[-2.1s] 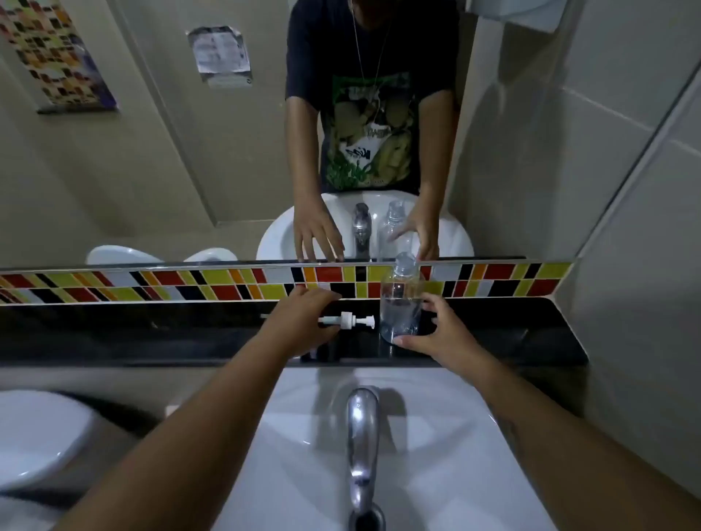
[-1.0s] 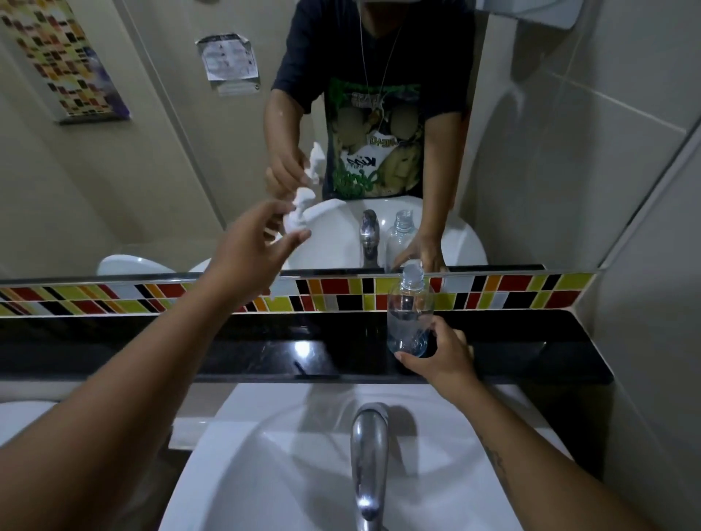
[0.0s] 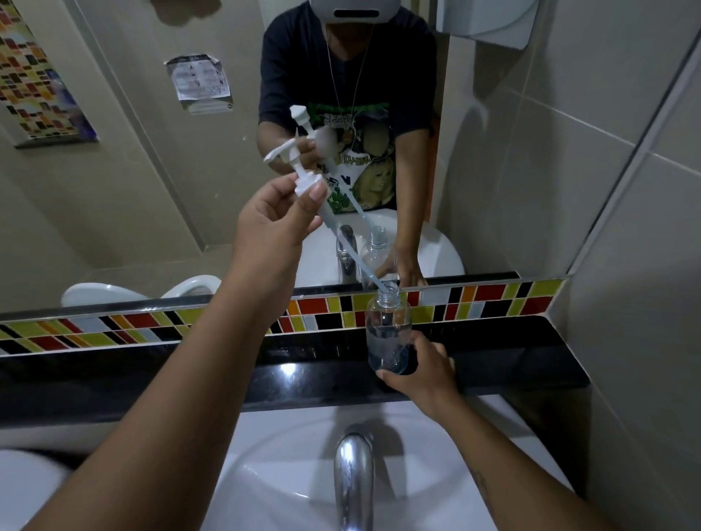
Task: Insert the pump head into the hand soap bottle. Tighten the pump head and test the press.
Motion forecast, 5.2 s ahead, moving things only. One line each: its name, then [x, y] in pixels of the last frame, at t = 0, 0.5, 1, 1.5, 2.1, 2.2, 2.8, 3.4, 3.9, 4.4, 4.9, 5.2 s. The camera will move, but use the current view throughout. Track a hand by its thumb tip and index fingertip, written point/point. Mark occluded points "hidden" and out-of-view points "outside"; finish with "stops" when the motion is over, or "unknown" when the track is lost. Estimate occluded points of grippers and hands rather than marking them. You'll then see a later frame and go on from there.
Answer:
white soap pump head: [309, 184] [380, 249] [390, 266] [388, 284] stops
left hand: [318, 190]/[317, 179] [393, 260]/[388, 244] [403, 277]/[396, 255] [398, 298]/[393, 276] [394, 333]/[383, 285] [395, 337]/[381, 285] [399, 371]/[382, 308] [395, 368]/[382, 328] stops
right hand: [379, 372]/[400, 341] [378, 375]/[400, 341] [379, 374]/[399, 339] [378, 373]/[398, 340] [378, 374]/[396, 329] [380, 376]/[402, 322] [385, 301]/[394, 254] [375, 292]/[373, 271] [372, 296]/[376, 274] [379, 297]/[379, 269] [373, 294]/[373, 273] [370, 301]/[377, 265]

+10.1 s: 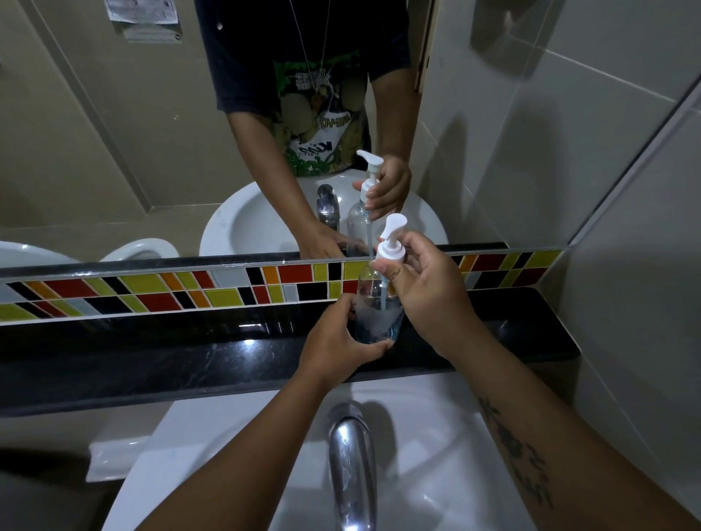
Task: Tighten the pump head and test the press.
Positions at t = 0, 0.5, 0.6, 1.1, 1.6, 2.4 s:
white soap pump head: [390, 253] [388, 254] [388, 254] [388, 254] [387, 253] [349, 252]
clear hand soap bottle: [379, 304] [378, 305] [379, 304] [379, 305] [378, 304] [347, 306]
left hand: [395, 344]/[371, 307] [385, 347]/[369, 306] [383, 347]/[369, 308] [382, 347]/[370, 307] [382, 348]/[370, 305] [342, 350]/[333, 310]
right hand: [372, 260]/[378, 243] [373, 279]/[398, 195] [388, 258]/[396, 184] [393, 228]/[371, 212] [399, 234]/[370, 197] [350, 342]/[358, 295]

